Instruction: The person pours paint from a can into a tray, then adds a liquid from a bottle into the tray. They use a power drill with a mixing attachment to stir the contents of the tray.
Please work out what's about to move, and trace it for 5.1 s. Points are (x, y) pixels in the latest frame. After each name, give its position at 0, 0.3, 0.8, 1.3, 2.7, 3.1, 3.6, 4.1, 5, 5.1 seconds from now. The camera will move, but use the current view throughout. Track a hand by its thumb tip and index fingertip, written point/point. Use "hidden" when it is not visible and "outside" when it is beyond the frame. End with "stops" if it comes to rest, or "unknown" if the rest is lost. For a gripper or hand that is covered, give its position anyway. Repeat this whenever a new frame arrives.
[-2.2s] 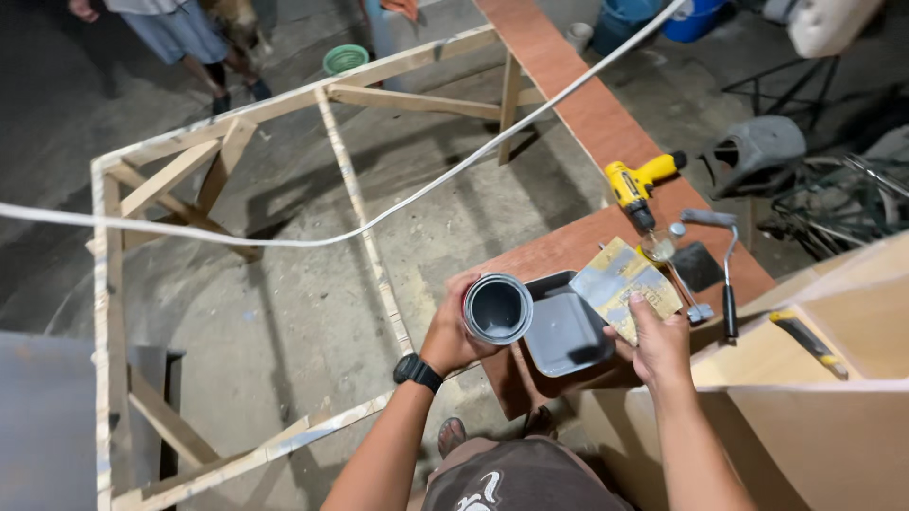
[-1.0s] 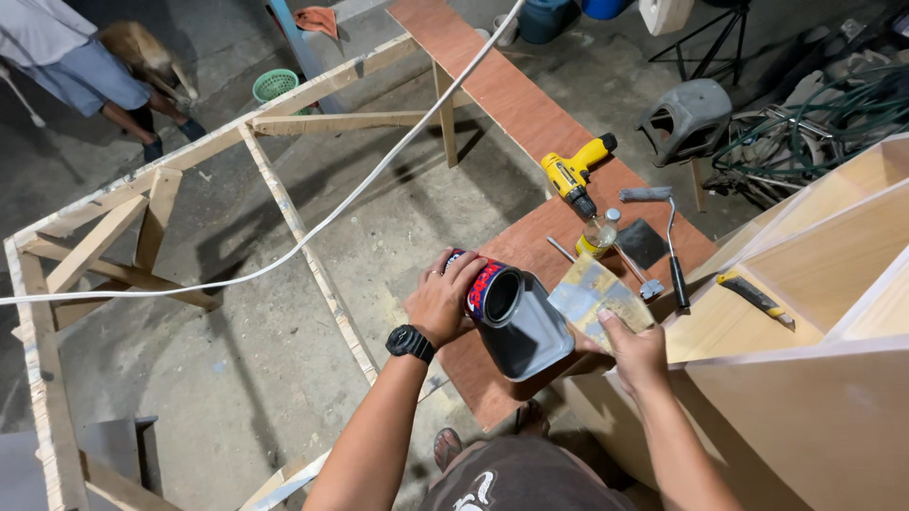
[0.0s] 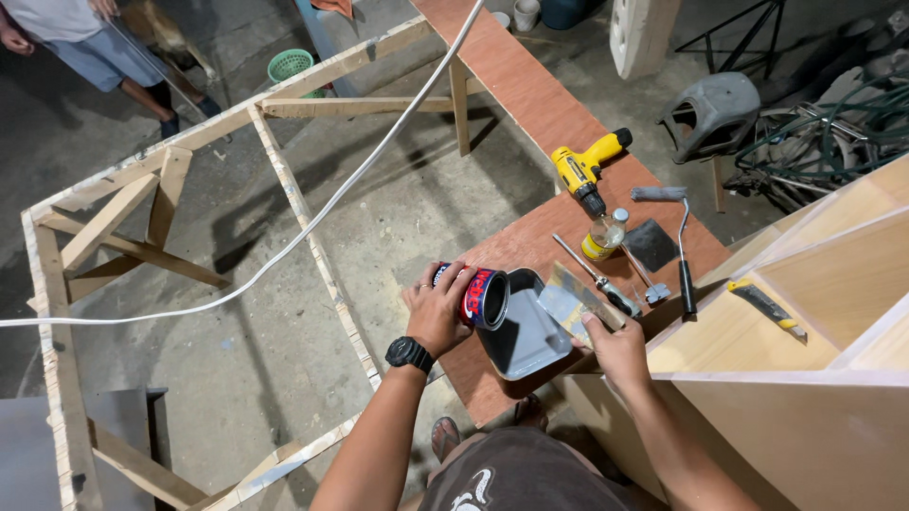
red-labelled paint can: (476, 297) (477, 297) (484, 296) (486, 292) (490, 285) stops
paint-stained flat scraper: (578, 302) (577, 301) (575, 300) (577, 300) (576, 311) (577, 309) (571, 293) (564, 293) stops
left hand: (464, 326)/(475, 269) (465, 326)/(479, 270) (473, 331)/(487, 270) (475, 321)/(493, 268) (477, 312)/(498, 263) (475, 316)/(489, 255) stops
right hand: (573, 316)/(582, 313) (582, 311)/(588, 309) (581, 312)/(585, 309) (585, 315)/(591, 311) (581, 310)/(578, 300) (583, 307)/(581, 298) (577, 299)/(575, 283) (567, 294)/(562, 275) (563, 303)/(561, 290) (564, 304)/(568, 292)

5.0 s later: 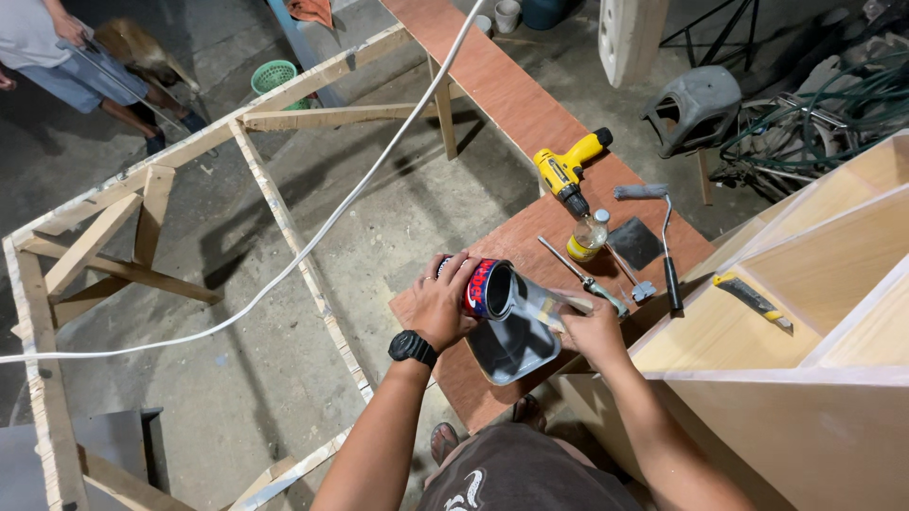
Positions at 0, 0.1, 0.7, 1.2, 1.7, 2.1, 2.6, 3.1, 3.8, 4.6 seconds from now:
right hand: (549, 307)/(547, 293) (550, 307)/(554, 295) (560, 311)/(572, 309) (572, 303)/(568, 285) (556, 301)/(550, 284) (558, 308)/(553, 292) (550, 319)/(553, 312) (567, 317)/(560, 301) (555, 298)/(549, 282) (555, 325)/(556, 314)

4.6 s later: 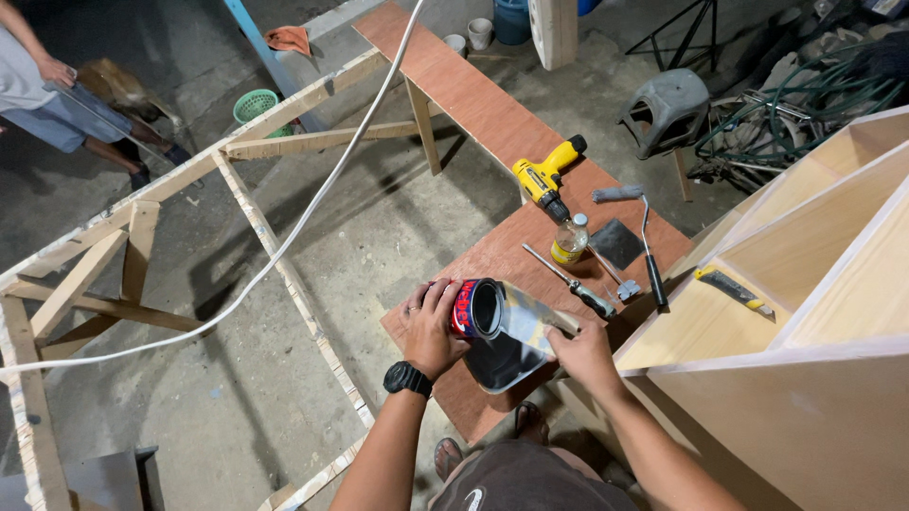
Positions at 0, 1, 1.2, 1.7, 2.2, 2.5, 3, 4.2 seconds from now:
paint-stained flat scraper: (535, 318) (528, 301) (531, 303) (536, 312) (534, 322) (533, 307) (523, 308) (531, 334)
right hand: (543, 330)/(543, 318) (540, 304)/(534, 290) (543, 313)/(539, 302) (538, 324)/(553, 315) (554, 331)/(561, 325) (543, 318)/(537, 303) (542, 316)/(532, 300) (542, 336)/(550, 339)

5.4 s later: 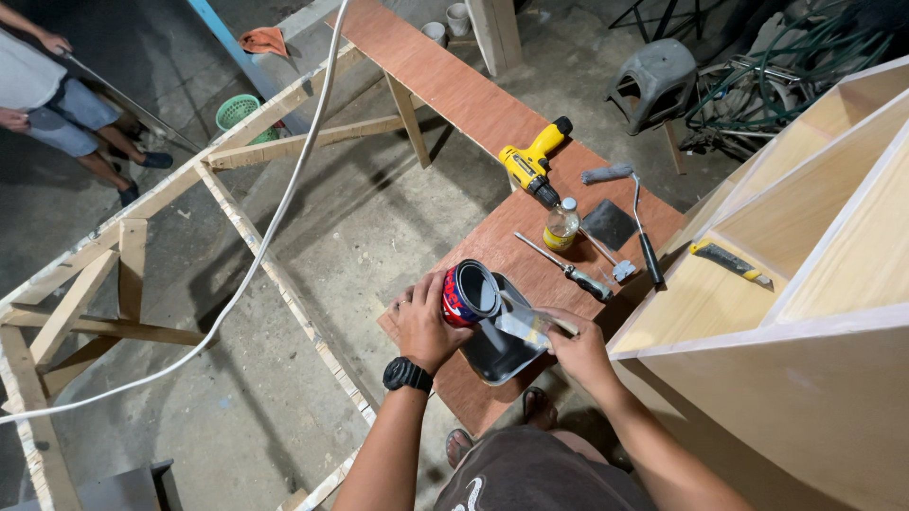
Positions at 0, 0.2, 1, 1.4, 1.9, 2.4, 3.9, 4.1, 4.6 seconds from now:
red-labelled paint can: (469, 294) (467, 292) (445, 301) (418, 321) (386, 350) (389, 345) (401, 331) (399, 327) (396, 325)
paint-stained flat scraper: (525, 325) (524, 326) (502, 319) (514, 328) (512, 320) (519, 317) (526, 290) (517, 296) (516, 291)
left hand: (469, 329)/(443, 271) (467, 328)/(443, 271) (461, 336)/(418, 277) (446, 354)/(392, 300) (418, 381)/(373, 334) (418, 374)/(374, 325) (430, 357)/(386, 313) (429, 353)/(383, 311) (425, 348)/(379, 307)
right hand: (542, 327)/(538, 308) (543, 329)/(533, 311) (536, 333)/(523, 309) (534, 331)/(522, 310) (536, 327)/(525, 311) (541, 326)/(540, 315) (553, 290)/(548, 284) (550, 289)/(548, 276) (550, 282)/(539, 271)

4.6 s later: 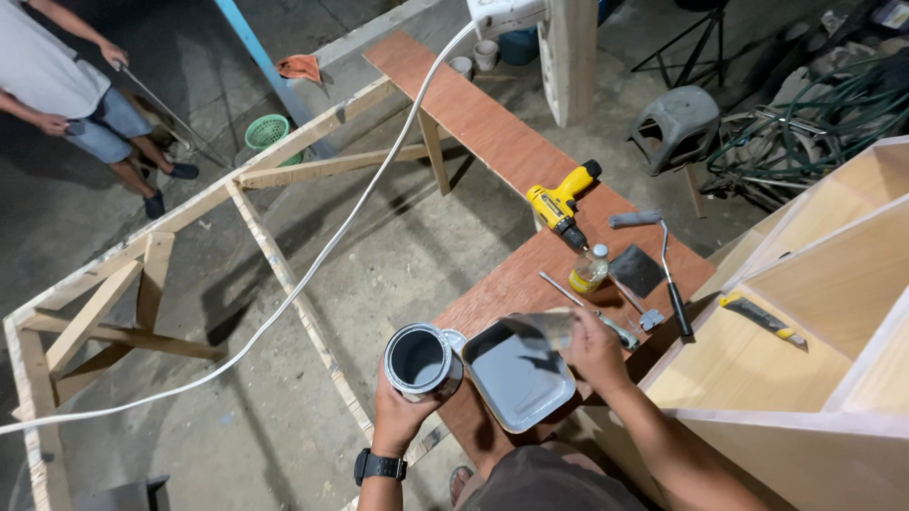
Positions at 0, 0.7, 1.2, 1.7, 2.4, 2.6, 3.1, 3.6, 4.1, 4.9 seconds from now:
red-labelled paint can: (422, 362) (424, 363) (419, 369) (411, 400) (393, 421) (383, 432) (364, 470) (354, 477) (356, 471) (369, 467)
paint-stained flat scraper: (543, 332) (553, 321) (560, 269) (516, 262) (510, 273) stops
round metal can lid: (452, 341) (452, 341) (452, 341) (452, 341) (452, 341) (452, 341) (446, 359) (440, 378) (447, 401) (377, 419)
left hand: (450, 389)/(406, 341) (453, 392)/(404, 339) (450, 395)/(403, 344) (443, 423)/(390, 373) (423, 449)/(373, 401) (411, 461)/(362, 412) (391, 502)/(343, 447) outside/(333, 451) (380, 504)/(337, 446) (394, 495)/(356, 431)
right hand: (578, 325)/(566, 313) (590, 317)/(583, 307) (579, 294)/(578, 283) (538, 283)/(538, 283) (489, 300)/(491, 300) (444, 363)/(433, 330) (440, 372)/(429, 333) (430, 415)/(415, 351) (453, 430)/(423, 375) (364, 463)/(377, 389)

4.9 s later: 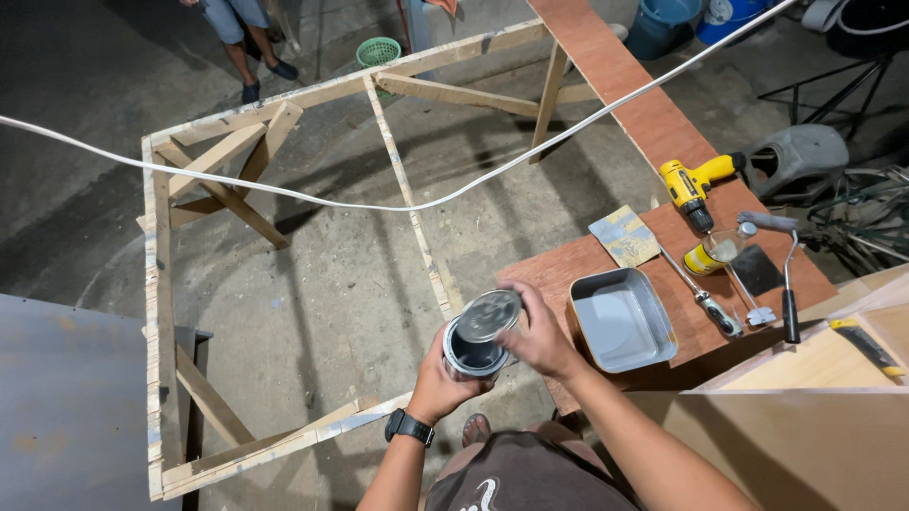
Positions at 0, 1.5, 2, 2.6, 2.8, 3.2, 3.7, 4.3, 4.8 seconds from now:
round metal can lid: (487, 315) (474, 340) (459, 349) (479, 355) (477, 359) (473, 357) (471, 359) (475, 353) (471, 346)
long screwdriver: (699, 292) (699, 292) (699, 292) (699, 292) (699, 292) (699, 292) (698, 280) (700, 284) (582, 306)
left hand: (493, 382)/(466, 319) (490, 377)/(455, 321) (455, 389)/(432, 330) (477, 323)/(457, 302) (473, 325)/(457, 304) (468, 325)/(457, 302) (465, 325)/(454, 304) (475, 318)/(461, 300) (470, 317)/(453, 296)
right hand: (495, 336)/(501, 286) (479, 341)/(484, 302) (467, 349)/(473, 314) (564, 297)/(563, 275) (664, 282)/(662, 265) (687, 277)/(693, 267) (701, 281)/(702, 281) (699, 306)/(704, 289) (574, 327)/(572, 304)

